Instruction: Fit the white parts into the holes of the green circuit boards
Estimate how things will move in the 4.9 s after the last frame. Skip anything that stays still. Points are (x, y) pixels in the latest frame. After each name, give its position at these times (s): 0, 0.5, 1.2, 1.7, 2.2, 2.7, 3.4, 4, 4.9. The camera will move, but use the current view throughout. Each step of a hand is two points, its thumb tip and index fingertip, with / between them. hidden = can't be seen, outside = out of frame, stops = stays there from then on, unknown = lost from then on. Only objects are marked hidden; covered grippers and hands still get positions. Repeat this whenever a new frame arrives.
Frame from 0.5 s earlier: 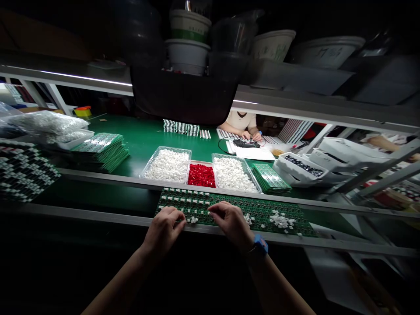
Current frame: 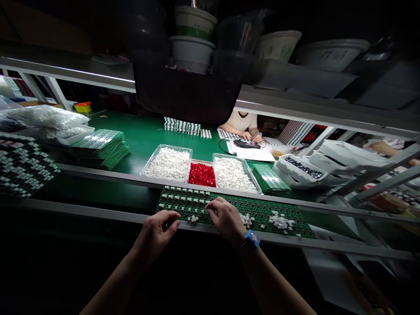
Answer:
small white connector: (179, 220) (174, 223) (167, 204) (174, 208) hidden hidden hidden hidden hidden
small white connector: hidden hidden (201, 216) (203, 214) (200, 206) (200, 207) (199, 208) hidden hidden
small white connector: hidden hidden hidden hidden (187, 219) (177, 222) (174, 219) (171, 208) hidden
small white connector: hidden hidden hidden hidden hidden hidden hidden (194, 219) (201, 214)
left hand: (178, 220)/(181, 219) (171, 225)/(174, 219) (166, 204)/(169, 206) (174, 211)/(177, 211) (185, 218)/(187, 221) (176, 223)/(178, 224) (172, 221)/(175, 219) (170, 208)/(172, 209) (183, 212)/(183, 214)
right hand: (209, 208)/(206, 210) (209, 209)/(206, 210) (205, 218)/(201, 219) (207, 217)/(202, 217) (203, 208)/(200, 209) (202, 208)/(200, 210) (201, 208)/(200, 210) (196, 221)/(197, 221) (205, 217)/(201, 218)

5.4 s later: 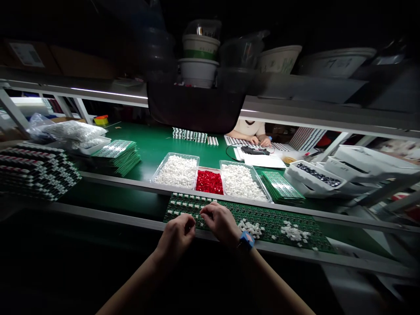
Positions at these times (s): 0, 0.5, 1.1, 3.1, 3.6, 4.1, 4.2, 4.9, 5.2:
green circuit board with rows of white connectors: (190, 208) (190, 208) (190, 208) (190, 208) (189, 209) (165, 204) stops
green circuit board panel: (243, 220) (243, 220) (243, 220) (243, 220) (240, 218) (217, 215) stops
green circuit board panel: (298, 231) (298, 231) (298, 231) (298, 231) (295, 228) (270, 225) stops
small white connector: (195, 225) (188, 228) (186, 214) hidden hidden hidden hidden hidden hidden
small white connector: hidden hidden hidden hidden hidden hidden hidden (240, 229) (241, 211)
left hand: (192, 226)/(196, 227) (186, 230)/(190, 228) (185, 212)/(188, 215) unknown
right hand: (204, 215)/(201, 216) (202, 216)/(201, 217) (206, 226)/(203, 226) (297, 236)/(301, 228) (336, 244)/(324, 242) (306, 240)/(294, 236) (300, 236)/(293, 231) (244, 229)/(241, 231) (244, 213)/(240, 213)

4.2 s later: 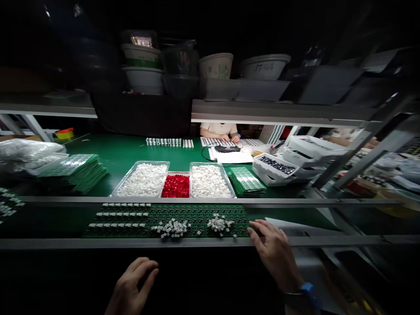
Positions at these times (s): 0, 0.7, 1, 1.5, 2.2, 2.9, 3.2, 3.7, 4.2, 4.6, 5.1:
small white connector: hidden (197, 230) (198, 213) (195, 202) hidden hidden hidden hidden hidden hidden hidden
small white connector: hidden (153, 228) (152, 224) (145, 232) (147, 236) (149, 208) (153, 202) (154, 201) hidden hidden hidden
small white connector: hidden hidden hidden hidden (183, 219) (183, 221) (183, 221) (188, 209) (191, 203) (190, 201) (188, 201)
left hand: (154, 269)/(155, 266) (150, 227)/(153, 229) (150, 224)/(151, 227) (141, 236)/(146, 232) (144, 240)/(149, 237) (149, 208)/(150, 209) (152, 202)/(155, 204) (154, 201)/(156, 206) (159, 221)/(162, 224) (157, 220)/(161, 222) (154, 225)/(158, 223)
right hand: (248, 227)/(246, 223) (200, 230)/(198, 233) (199, 214)/(197, 215) (197, 203)/(194, 204) (185, 221)/(181, 220) (187, 222)/(184, 226) (188, 221)/(185, 222) (193, 211)/(187, 210) (196, 208)/(191, 206) (192, 204)/(190, 205) (190, 206)/(187, 204)

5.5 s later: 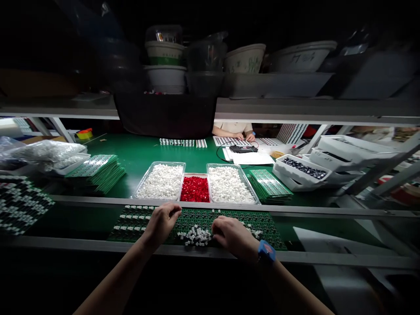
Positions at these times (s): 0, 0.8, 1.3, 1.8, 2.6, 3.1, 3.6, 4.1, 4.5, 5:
small white connector: (213, 234) (215, 222) (208, 207) (207, 207) hidden hidden hidden hidden hidden hidden
small white connector: hidden hidden (182, 234) (182, 233) (188, 206) (191, 208) hidden hidden hidden hidden
small white connector: hidden hidden hidden hidden (203, 219) (208, 215) (202, 207) (199, 207) (201, 208) hidden
small white connector: hidden hidden hidden hidden hidden hidden (180, 233) (176, 233) (180, 231) (192, 208)
left hand: (180, 212)/(182, 213) (182, 214)/(184, 216) (177, 235)/(180, 238) (178, 235)/(183, 233) (188, 207)/(191, 208) (188, 212)/(192, 212) (178, 234)/(181, 236) (173, 236)/(178, 234) (180, 233)/(182, 232) (191, 209)/(194, 210)
right hand: (219, 237)/(215, 237) (218, 224)/(213, 225) (210, 209)/(207, 210) (207, 212)/(204, 210) (206, 223)/(201, 221) (212, 221)/(207, 219) (204, 208)/(202, 209) (202, 208)/(201, 211) (203, 213)/(198, 208) (207, 229)/(206, 234)

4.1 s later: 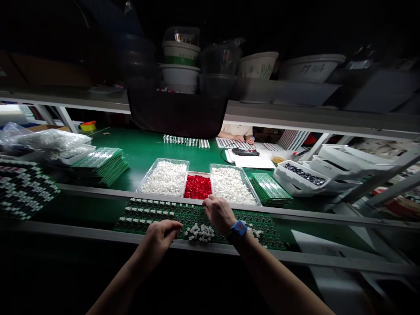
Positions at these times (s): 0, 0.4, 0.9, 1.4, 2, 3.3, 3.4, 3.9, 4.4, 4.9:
small white connector: (181, 227) (185, 225) (196, 204) (200, 202) hidden hidden hidden hidden hidden hidden
small white connector: hidden hidden (208, 226) (207, 225) (223, 217) (220, 206) (220, 206) hidden hidden hidden
small white connector: hidden hidden hidden hidden (199, 224) (182, 231) (182, 231) (179, 218) (178, 202) (180, 202)
small white connector: hidden hidden hidden hidden hidden hidden hidden (211, 235) (218, 226) (216, 224)
left hand: (179, 229)/(183, 229) (185, 227)/(187, 227) (196, 205)/(199, 207) (199, 203)/(200, 208) (198, 222)/(201, 225) (179, 233)/(182, 233) (179, 234)/(182, 233) (179, 220)/(179, 219) (177, 202)/(180, 204) (179, 202)/(181, 205)
right hand: (206, 206)/(205, 208) (207, 210)/(202, 205) (211, 226)/(209, 231) (213, 227)/(208, 227) (224, 221)/(222, 220) (222, 206)/(220, 208) (222, 207)/(220, 209) (215, 240)/(213, 236) (223, 233)/(218, 231) (220, 227)/(215, 228)

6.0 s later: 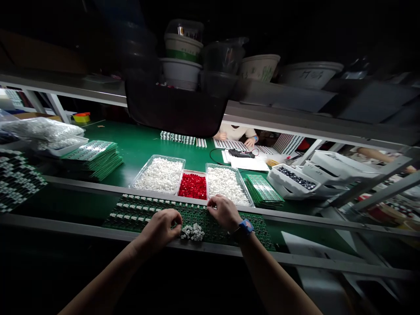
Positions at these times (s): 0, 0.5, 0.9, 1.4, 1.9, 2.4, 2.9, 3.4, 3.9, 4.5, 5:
small white connector: hidden (195, 224) (199, 221) (197, 221) (206, 216) (207, 216) (204, 204) (201, 204) hidden hidden hidden
small white connector: (181, 225) (181, 225) (180, 222) (180, 222) (183, 217) (181, 217) (180, 216) (177, 226) (178, 213) (179, 200) (179, 202)
small white connector: hidden hidden hidden hidden hidden hidden hidden hidden (200, 228) (205, 225) (207, 216)
left hand: (178, 224)/(181, 227) (179, 227)/(183, 228) (179, 223)/(183, 225) (176, 222)/(181, 224) (181, 219)/(184, 221) (177, 218)/(182, 220) (177, 217)/(181, 219) (173, 228)/(179, 226) (177, 213)/(180, 214) (179, 200)/(180, 203) (179, 204)/(181, 205)
right hand: (210, 208)/(208, 208) (199, 224)/(193, 226) (203, 222)/(197, 224) (200, 221)/(197, 224) (210, 220)/(205, 218) (210, 220)/(207, 220) (206, 207)/(204, 208) (203, 206)/(202, 207) (203, 229)/(199, 231) (208, 228)/(205, 229) (211, 218)/(207, 220)

